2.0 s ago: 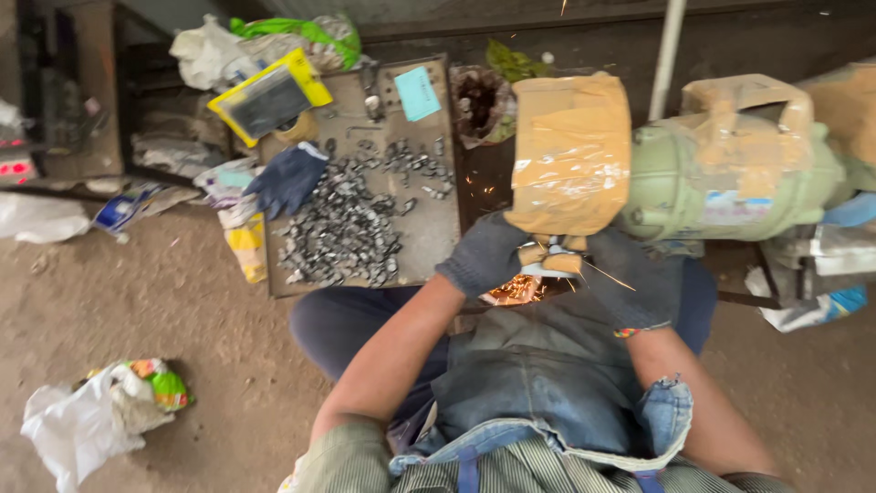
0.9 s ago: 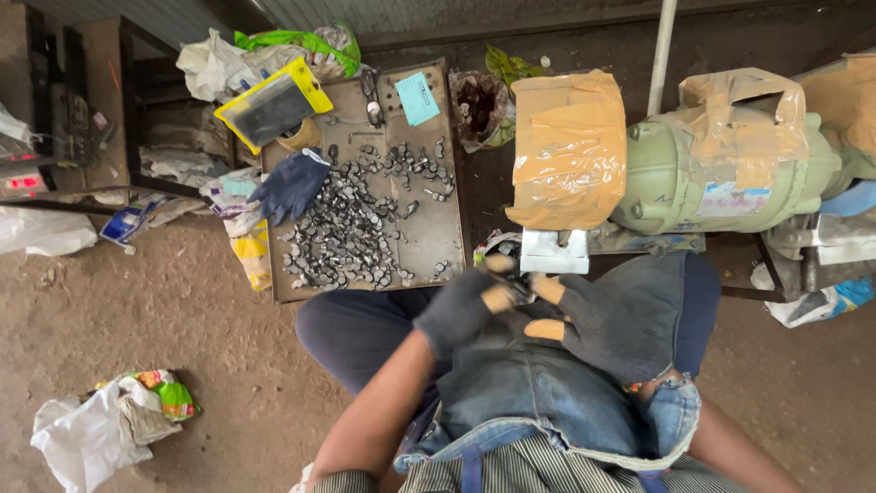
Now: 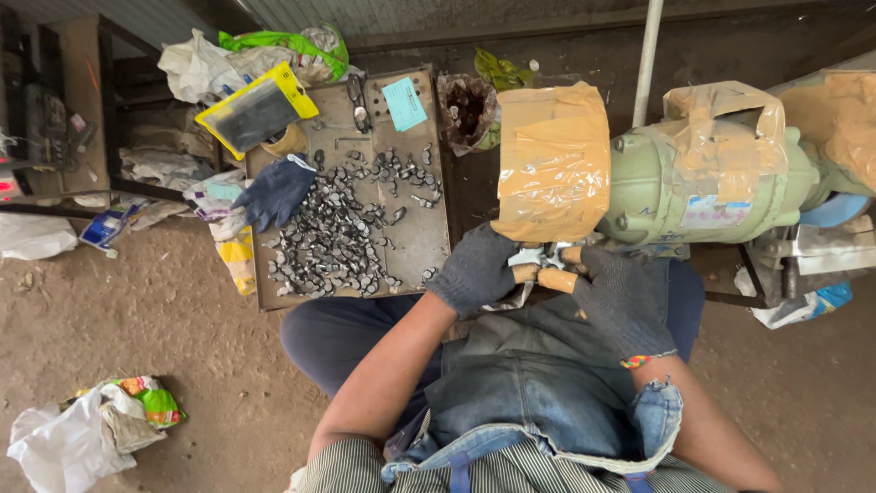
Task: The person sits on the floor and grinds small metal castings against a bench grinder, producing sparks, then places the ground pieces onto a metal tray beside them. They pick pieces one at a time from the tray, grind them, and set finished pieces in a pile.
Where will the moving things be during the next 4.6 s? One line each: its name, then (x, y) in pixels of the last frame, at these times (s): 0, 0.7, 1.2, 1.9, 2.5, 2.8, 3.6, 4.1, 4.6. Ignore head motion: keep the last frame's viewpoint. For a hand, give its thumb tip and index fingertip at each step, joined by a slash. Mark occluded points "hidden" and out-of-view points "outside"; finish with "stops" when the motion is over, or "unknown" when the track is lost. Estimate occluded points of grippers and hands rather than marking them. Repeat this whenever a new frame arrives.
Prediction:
small metal casting: hidden hidden hidden (536, 311) (542, 259) (544, 294) hidden hidden hidden
small metal casting: (430, 273) (430, 273) (430, 273) (430, 273) (430, 273) (430, 273) (539, 311) (541, 259) (562, 341)
left hand: (533, 269)/(537, 234) (526, 259)/(524, 246) (445, 300)/(447, 272) (529, 321)/(535, 280) (524, 261)/(522, 250) (520, 305)/(529, 286) (523, 302)/(517, 270) (525, 264)/(523, 243) (521, 361)/(537, 344)
right hand: (550, 279)/(567, 266) (552, 259)/(552, 242) (543, 323)/(546, 311) (540, 340)/(535, 303) (548, 270)/(550, 252) (549, 307)/(557, 286) (533, 343)/(531, 311) (549, 273)/(544, 254) (558, 357)/(563, 327)

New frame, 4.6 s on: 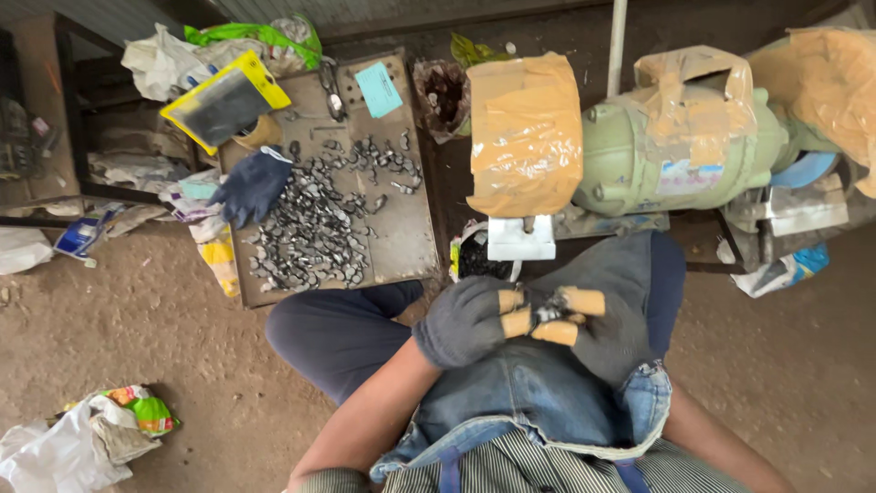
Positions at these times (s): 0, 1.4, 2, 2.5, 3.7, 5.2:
small metal casting: (402, 188) hidden (528, 226) (522, 236) hidden hidden
left hand: (509, 334)/(523, 315) (428, 220)/(419, 203) (514, 243)/(509, 215) (505, 246)/(507, 216) (519, 271)/(510, 250) (381, 234)/(382, 225)
right hand: (545, 328)/(549, 299) (544, 329)/(555, 286) (528, 249)/(539, 231) (533, 248)/(527, 228) (532, 295)/(533, 264) (512, 304)/(518, 284)

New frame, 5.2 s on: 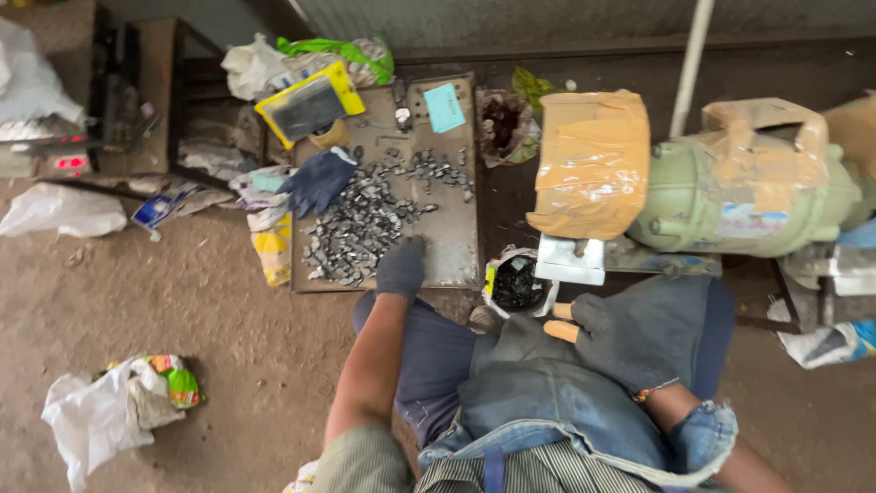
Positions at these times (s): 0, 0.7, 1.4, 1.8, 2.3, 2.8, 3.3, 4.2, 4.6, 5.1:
small metal casting: hidden hidden hidden hidden (553, 305) (577, 255) (567, 289) hidden hidden hidden
left hand: (426, 244)/(427, 236) (567, 259)/(568, 244) (558, 269)/(561, 248) (423, 268)/(409, 248) (546, 314)/(546, 273) (560, 258)/(561, 242) (548, 301)/(551, 285) (559, 276)/(555, 255) (562, 259)/(563, 245) (500, 307)/(510, 301)
right hand: (548, 329)/(556, 311) (579, 273)/(594, 257) (574, 273)/(584, 251) (550, 320)/(560, 304) (563, 329)/(560, 306) (579, 271)/(575, 251) (568, 314)/(569, 288) (573, 294)/(582, 271) (574, 268)/(583, 248) (556, 329)/(558, 309)

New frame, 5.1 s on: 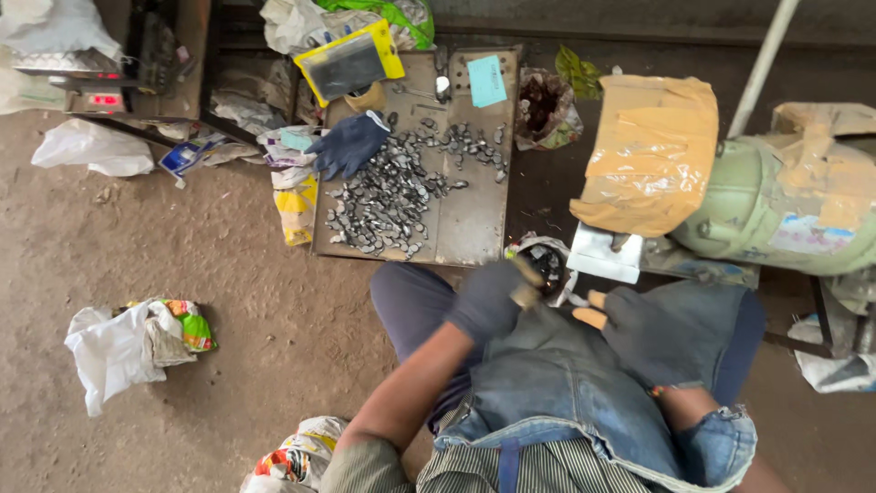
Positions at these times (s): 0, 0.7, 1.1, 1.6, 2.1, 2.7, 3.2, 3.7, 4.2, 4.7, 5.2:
small metal casting: hidden (594, 289) (616, 252) (604, 285) hidden hidden hidden hidden hidden hidden hidden
handful of small metal castings: hidden hidden hidden hidden hidden (496, 148) (496, 148) (488, 141) (488, 198) (481, 236) (481, 236)
left hand: (526, 297)/(537, 293) (583, 273)/(580, 246) (594, 253)/(601, 235) (575, 291)/(587, 272) (477, 198)/(486, 179) (596, 263)/(600, 233) (593, 255)/(596, 237) (537, 184)/(535, 145) (522, 198)/(518, 177) (464, 179)/(462, 177) (531, 277)/(544, 258)
right hand: (582, 327)/(587, 307) (605, 308)/(613, 277) (610, 272)/(618, 247) (602, 307)/(596, 294) (590, 321)/(601, 307) (619, 282)/(628, 261) (616, 263)/(619, 240) (588, 323)/(597, 308) (611, 333)/(620, 318) (589, 331)/(596, 315) (554, 313)/(552, 288)

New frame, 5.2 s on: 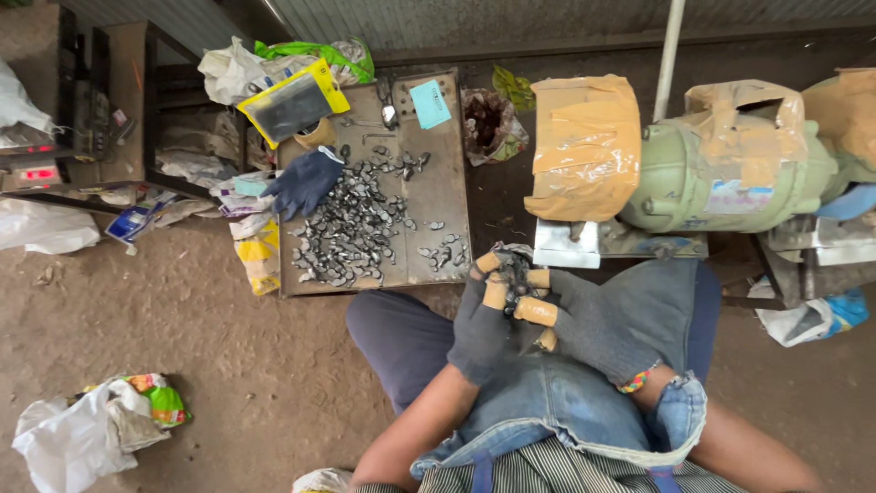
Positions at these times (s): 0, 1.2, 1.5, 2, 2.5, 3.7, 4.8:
small metal casting: (513, 285) (573, 242) (567, 243) hidden hidden hidden hidden
small metal casting: hidden hidden hidden (524, 303) (580, 273) hidden hidden
left hand: (498, 280)/(507, 260) (554, 249)/(553, 236) (545, 252)/(547, 233) (531, 299)/(524, 287) (562, 272)/(559, 247) (487, 279)/(485, 261) (559, 260)/(554, 233)
right hand: (525, 310)/(519, 287) (577, 258)/(575, 235) (572, 255)/(575, 233) (539, 331)/(538, 299) (580, 291)/(574, 267) (568, 321)/(549, 308) (578, 269)/(592, 253)

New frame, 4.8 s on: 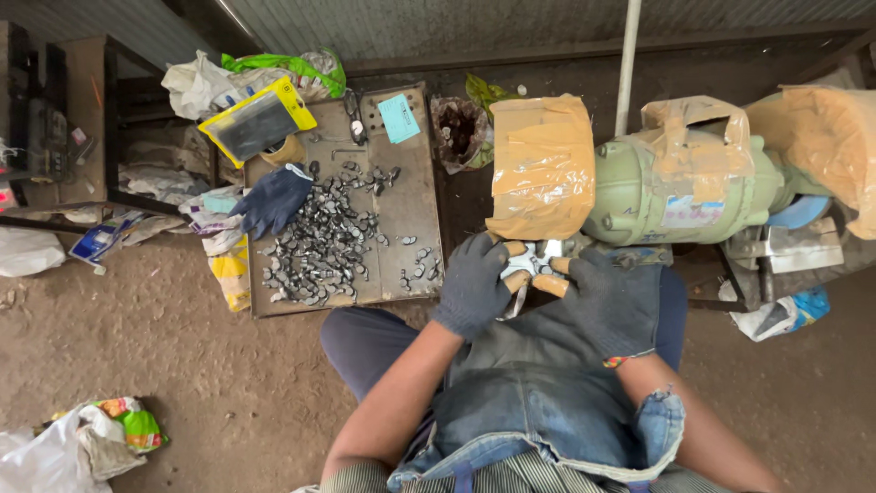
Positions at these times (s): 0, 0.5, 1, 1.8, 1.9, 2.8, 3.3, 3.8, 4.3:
small metal casting: hidden hidden hidden hidden hidden hidden (517, 323) (541, 256) (534, 255)
left hand: (524, 276)/(519, 249) (515, 263)/(519, 246) (432, 287)/(424, 263) (513, 267)/(520, 243) (519, 263)/(524, 245) (438, 269)/(447, 241) (504, 309)/(513, 287) (528, 263)/(528, 241) (520, 260)/(523, 240)
right hand: (544, 284)/(557, 268) (545, 261)/(546, 246) (523, 323)/(531, 307) (544, 284)/(554, 265) (556, 271)/(553, 254) (528, 323)/(534, 311) (527, 347)/(521, 323) (547, 280)/(561, 263) (538, 273)/(544, 254)

